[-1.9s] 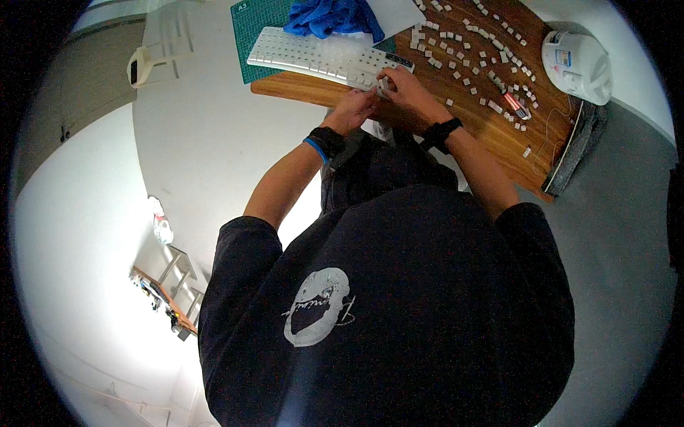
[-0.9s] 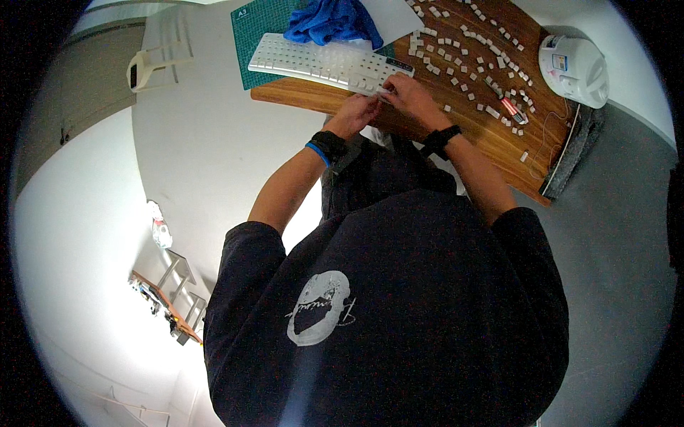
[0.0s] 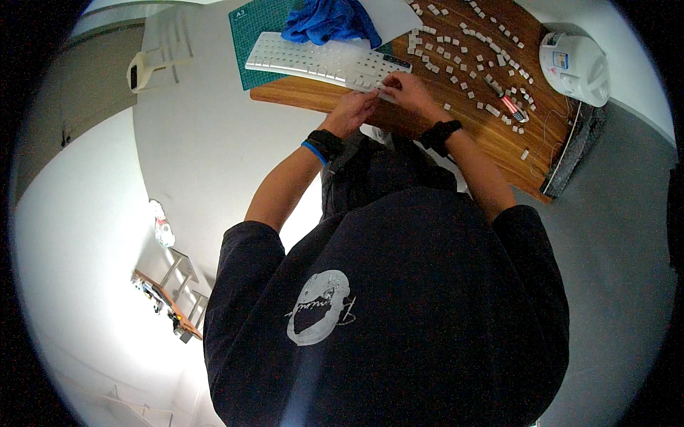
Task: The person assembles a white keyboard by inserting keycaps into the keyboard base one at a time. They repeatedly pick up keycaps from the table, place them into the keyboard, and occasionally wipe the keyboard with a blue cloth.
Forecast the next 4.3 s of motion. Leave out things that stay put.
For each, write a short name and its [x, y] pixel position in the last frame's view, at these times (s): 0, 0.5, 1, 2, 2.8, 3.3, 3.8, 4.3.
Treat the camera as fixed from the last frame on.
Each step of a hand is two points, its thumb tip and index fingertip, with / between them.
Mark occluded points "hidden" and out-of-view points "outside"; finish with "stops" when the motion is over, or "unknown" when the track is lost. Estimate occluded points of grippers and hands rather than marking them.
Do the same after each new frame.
left hand: [375, 108]/[380, 92] [377, 104]/[382, 97] [377, 107]/[383, 97] [376, 106]/[379, 86] [380, 102]/[378, 97] stops
right hand: [381, 88]/[386, 85] [386, 86]/[389, 81] [384, 86]/[386, 79] [383, 88]/[383, 83] [386, 84]/[388, 78] [387, 88]/[388, 81] [384, 90]/[386, 84] [438, 102]/[442, 92]

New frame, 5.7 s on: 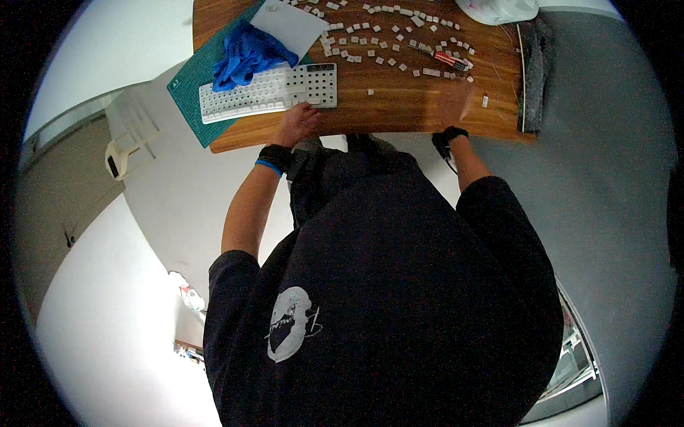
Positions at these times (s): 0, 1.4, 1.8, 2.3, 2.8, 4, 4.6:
blue cloth: [251, 54] [251, 54] [251, 54] [252, 52] [255, 53] [259, 58] [265, 61]
small white keycap: [371, 92] [371, 92] [371, 92] [371, 92] [368, 89] [267, 61] hidden
wide white keycap: [485, 101] [336, 79] [348, 80] [385, 77] hidden hidden hidden
left hand: [312, 110]/[313, 109] [328, 89]/[328, 81] [316, 84]/[313, 72] [265, 72]/[259, 49] [239, 57]/[232, 50] [249, 66]/[243, 58] [246, 71]/[243, 59]
right hand: [446, 80]/[462, 75] [346, 87]/[341, 75] [352, 85]/[352, 76] [386, 87]/[389, 75] [368, 92]/[368, 83] [272, 64]/[270, 64] [307, 75]/[307, 70]

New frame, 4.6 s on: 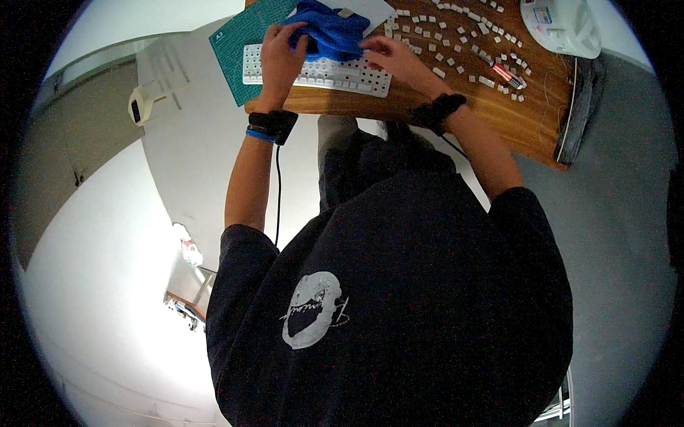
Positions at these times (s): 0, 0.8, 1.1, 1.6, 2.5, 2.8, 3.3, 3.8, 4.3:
blue cloth: [326, 31] [317, 30] [312, 34] stops
small white keycap: hidden hidden hidden hidden [434, 101] [411, 90] [396, 89] [389, 91] [386, 91]
left hand: [306, 36]/[305, 24] [321, 48]/[323, 32] [356, 89]/[363, 78] [356, 93]/[362, 84] [357, 89]/[361, 83] [358, 87]/[362, 80] [361, 86]/[367, 78] [365, 85]/[363, 76] [364, 85]/[361, 76]
right hand: [367, 55]/[367, 49] [477, 98]/[476, 91] [499, 108]/[503, 102] [521, 110]/[525, 113] [435, 107]/[439, 100] [411, 94]/[413, 83] [397, 96]/[399, 84] [392, 96]/[393, 85] [386, 99]/[389, 86]

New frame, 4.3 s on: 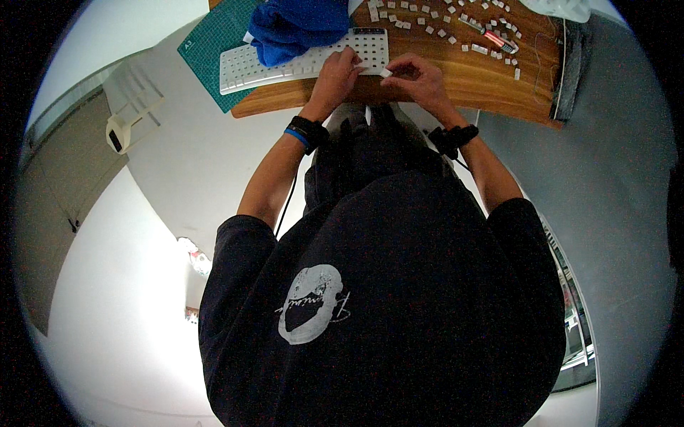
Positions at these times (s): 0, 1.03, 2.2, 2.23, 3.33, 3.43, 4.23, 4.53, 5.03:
small white keycap: [386, 74] [392, 65] [374, 63] [374, 64] [395, 61] [395, 60] [374, 63] [372, 62] hidden
left hand: [359, 69]/[355, 60] [360, 68]/[355, 61] [361, 67]/[357, 63] [360, 67]/[356, 63] [361, 69]/[354, 65] [360, 71]/[352, 69] [373, 76]/[375, 70] [377, 75]/[379, 67] [375, 77]/[373, 65]
right hand: [387, 81]/[389, 69] [395, 68]/[392, 58] [380, 68]/[378, 59] [380, 68]/[378, 60] [395, 61]/[395, 56] [395, 61]/[395, 56] [379, 65]/[376, 56] stops

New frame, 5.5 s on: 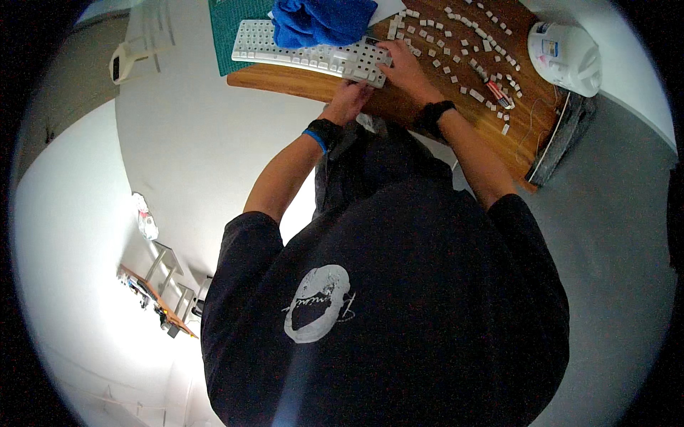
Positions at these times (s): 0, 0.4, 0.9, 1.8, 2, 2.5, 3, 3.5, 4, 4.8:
white keyboard: [312, 50] [312, 50] [312, 50] [312, 50] [312, 50] [312, 50] [312, 50] [312, 50] [298, 43] [305, 49]
blue cloth: [321, 20] [315, 18] [317, 31] [313, 14] [312, 16] [317, 27] [310, 22] outside outside outside
left hand: [367, 88]/[369, 79] [356, 87]/[352, 74] [350, 90]/[356, 82] [348, 92]/[351, 88] [351, 95]/[356, 88] [351, 75]/[353, 71] [296, 38]/[309, 46] outside [292, 20]/[297, 16] [242, 52]/[235, 46]
right hand: [378, 63]/[378, 44] [336, 33]/[313, 16] [343, 63]/[336, 61] [333, 47]/[329, 32] [331, 48]/[334, 34] [393, 62]/[388, 49] [404, 80]/[403, 65] [381, 70]/[379, 55] [395, 54]/[399, 48] [401, 42]/[413, 36]

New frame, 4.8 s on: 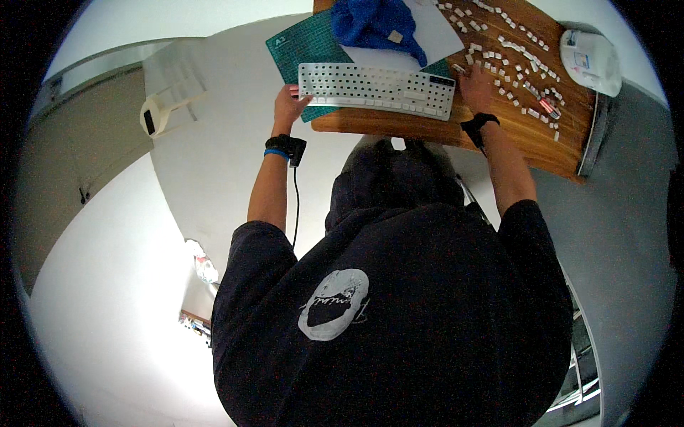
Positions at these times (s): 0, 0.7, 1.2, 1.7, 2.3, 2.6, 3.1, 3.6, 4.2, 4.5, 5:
blue cloth: [376, 23] [376, 23] [374, 18] [378, 24] [376, 26] [377, 29] [377, 29] [366, 34] stops
long white keycap: [460, 68] [439, 64] [402, 37] [355, 45] [363, 53] [362, 57] [368, 65] [364, 68] [344, 69] [329, 81] [305, 104]
left hand: [308, 97]/[297, 90] [316, 85]/[302, 71] [356, 23]/[347, 12] [345, 34]/[340, 32] [352, 45]/[352, 38] [357, 53]/[354, 45] [350, 58]/[343, 48] [309, 87]/[290, 81] [317, 97]/[305, 92] [312, 103]/[303, 93] [312, 109]/[306, 96]
right hand: [461, 72]/[470, 64] [439, 69]/[444, 64] [400, 42]/[403, 36] [348, 49]/[356, 41] [364, 60]/[367, 46] [365, 52]/[366, 49] [375, 69]/[378, 62] [372, 73]/[370, 56] [354, 75]/[351, 57] [339, 85]/[335, 72] [314, 103]/[314, 96]

